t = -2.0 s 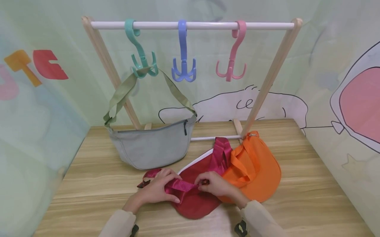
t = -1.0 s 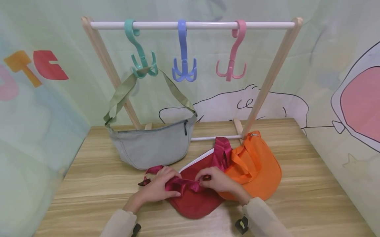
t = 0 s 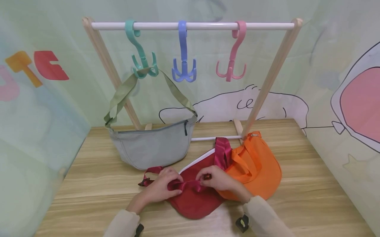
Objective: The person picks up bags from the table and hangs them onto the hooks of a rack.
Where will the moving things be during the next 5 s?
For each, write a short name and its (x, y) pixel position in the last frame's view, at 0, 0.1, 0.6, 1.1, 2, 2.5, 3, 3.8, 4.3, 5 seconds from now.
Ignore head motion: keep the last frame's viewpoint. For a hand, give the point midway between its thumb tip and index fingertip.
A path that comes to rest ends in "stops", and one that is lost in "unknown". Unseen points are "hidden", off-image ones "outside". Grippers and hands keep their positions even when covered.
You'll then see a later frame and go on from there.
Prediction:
dark red waist bag: (197, 190) (197, 190) (196, 189) (195, 190) (195, 189) (194, 188) (194, 188) (192, 187) (191, 186) (189, 183)
left hand: (175, 186) (175, 186) (173, 178) (171, 173) (166, 162) (163, 154) (162, 150) (156, 144) (154, 140) (150, 130)
right hand: (191, 181) (191, 181) (190, 177) (189, 171) (184, 161) (182, 153) (182, 152) (182, 149) (183, 144) (183, 134)

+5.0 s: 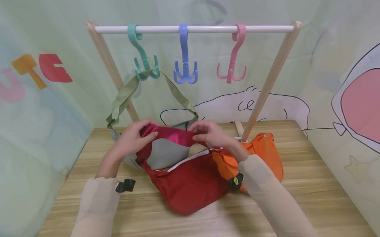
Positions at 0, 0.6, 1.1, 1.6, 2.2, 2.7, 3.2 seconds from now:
dark red waist bag: (190, 184) (189, 182) (189, 182) (187, 180) (187, 176) (187, 173) (187, 170)
left hand: (152, 131) (151, 126) (152, 124) (151, 118) (154, 111) (154, 105) (155, 98)
right hand: (184, 135) (185, 127) (189, 128) (194, 122) (199, 115) (201, 109) (203, 100)

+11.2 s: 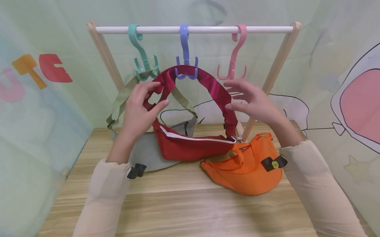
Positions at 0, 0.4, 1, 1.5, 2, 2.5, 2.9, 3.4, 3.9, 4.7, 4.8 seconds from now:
left hand: (157, 94) (165, 103) (177, 115) (186, 124) (196, 137) (206, 152) (213, 160) (216, 164) (216, 167) (216, 169) (216, 170)
right hand: (218, 96) (223, 103) (226, 114) (227, 121) (230, 132) (231, 147) (229, 159) (231, 164) (230, 167) (231, 170) (230, 170)

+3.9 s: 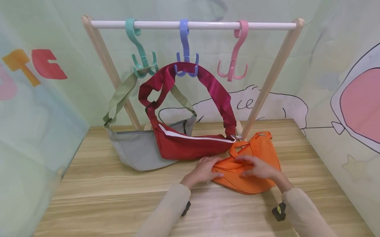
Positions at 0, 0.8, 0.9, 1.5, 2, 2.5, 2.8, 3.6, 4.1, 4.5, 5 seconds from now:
orange waist bag: (246, 169) (248, 169) (248, 169) (248, 171) (248, 171) (248, 171) (247, 171) (245, 173) (241, 173) (237, 175) (233, 178)
left hand: (216, 166) (215, 168) (215, 169) (214, 170) (214, 169) (214, 168) (213, 166) (214, 159) (210, 154) (207, 153) (204, 150)
right hand: (230, 166) (230, 169) (230, 169) (232, 169) (232, 170) (232, 170) (232, 168) (235, 159) (237, 155) (238, 155) (239, 152)

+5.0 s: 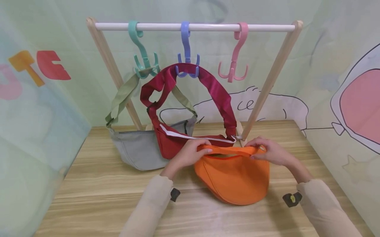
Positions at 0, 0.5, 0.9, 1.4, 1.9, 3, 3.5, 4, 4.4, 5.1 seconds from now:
orange waist bag: (233, 177) (232, 178) (231, 178) (229, 177) (227, 176) (226, 173) (226, 169) (226, 160) (225, 154) (223, 147)
left hand: (204, 150) (205, 143) (203, 139) (203, 132) (202, 127) (202, 117) (202, 113) (204, 107) (205, 105) (206, 100)
right hand: (239, 152) (245, 147) (249, 145) (252, 134) (253, 128) (256, 124) (257, 121) (260, 113) (260, 109) (263, 102)

